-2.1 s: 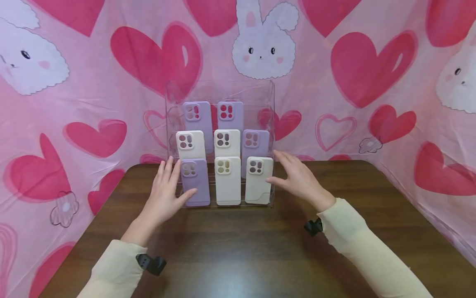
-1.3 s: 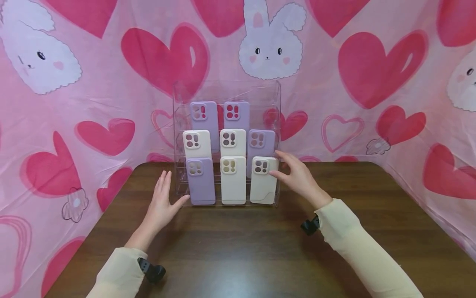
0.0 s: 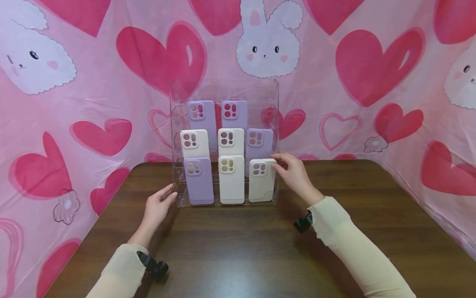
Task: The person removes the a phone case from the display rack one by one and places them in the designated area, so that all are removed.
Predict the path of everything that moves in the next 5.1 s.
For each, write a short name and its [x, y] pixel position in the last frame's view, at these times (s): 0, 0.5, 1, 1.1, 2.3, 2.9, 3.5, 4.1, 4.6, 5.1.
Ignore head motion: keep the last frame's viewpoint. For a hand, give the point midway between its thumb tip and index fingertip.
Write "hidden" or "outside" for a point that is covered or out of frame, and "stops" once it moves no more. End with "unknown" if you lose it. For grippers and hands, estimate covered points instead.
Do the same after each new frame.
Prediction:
white phone case: [263, 180] [263, 180] [264, 174] [264, 173] [242, 177] [217, 208] [201, 234] [194, 245] [193, 250] [192, 252]
right hand: [272, 161] [273, 163] [276, 158] [276, 157] [254, 159] [229, 182] [212, 206] [205, 216] [203, 222] [204, 224]

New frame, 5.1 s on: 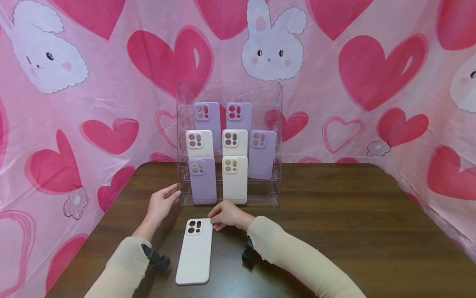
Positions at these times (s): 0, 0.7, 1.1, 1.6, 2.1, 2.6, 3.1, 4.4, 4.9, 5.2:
right hand: [207, 223] [207, 217] [214, 201] [228, 175] [243, 159] [247, 159] [245, 162] [243, 165] [247, 158] [248, 160]

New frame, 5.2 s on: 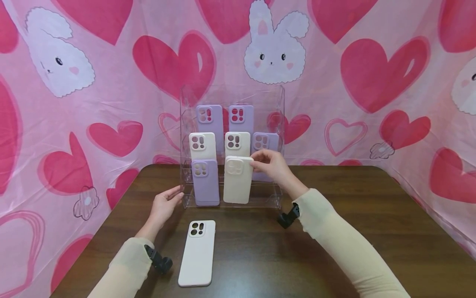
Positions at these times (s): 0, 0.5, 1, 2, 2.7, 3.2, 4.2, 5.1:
white phone case: [238, 180] [240, 193] [241, 209] [235, 241] [234, 250] stops
right hand: [250, 161] [252, 172] [252, 185] [242, 212] [240, 222] [241, 222] [243, 201] [234, 165]

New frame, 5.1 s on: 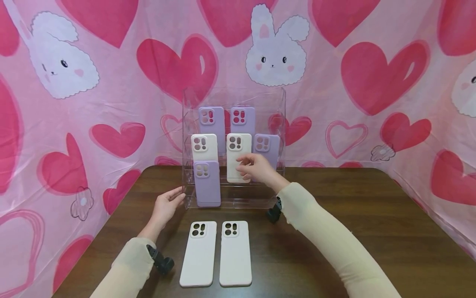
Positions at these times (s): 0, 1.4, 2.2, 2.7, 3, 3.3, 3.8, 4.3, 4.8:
purple phone case: [207, 184] [207, 184] [207, 186] [209, 183] [212, 181] [218, 183] [230, 190] [242, 197] [257, 211]
right hand: [235, 166] [213, 166] [215, 169] [218, 167] [222, 164] [228, 166] [241, 171] [255, 176] [271, 187]

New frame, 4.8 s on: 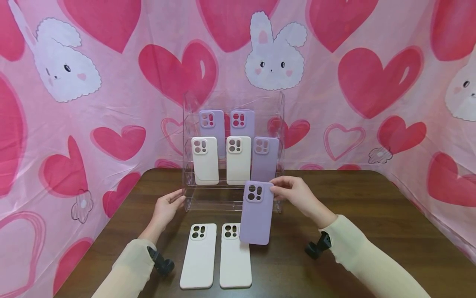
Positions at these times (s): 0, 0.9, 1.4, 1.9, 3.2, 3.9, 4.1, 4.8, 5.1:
purple phone case: [257, 213] [270, 248] [271, 252] stops
right hand: [270, 189] [275, 219] [276, 226] [275, 227] [280, 181] [279, 142] [278, 141] [276, 144] [277, 145]

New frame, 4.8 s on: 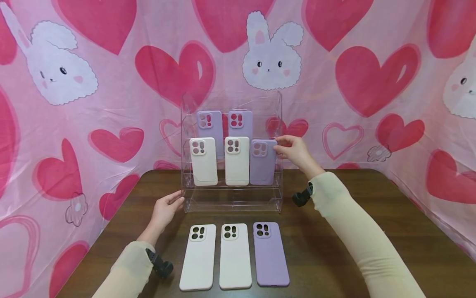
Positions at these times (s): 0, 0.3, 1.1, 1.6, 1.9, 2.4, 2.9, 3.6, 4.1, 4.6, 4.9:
purple phone case: [263, 162] [263, 162] [270, 149] [280, 158] [286, 182] [294, 210] [303, 235] [304, 251] stops
right hand: [274, 144] [275, 144] [286, 131] [298, 140] [302, 159] [308, 184] [312, 208] [306, 226] [306, 228] [307, 222] [307, 207]

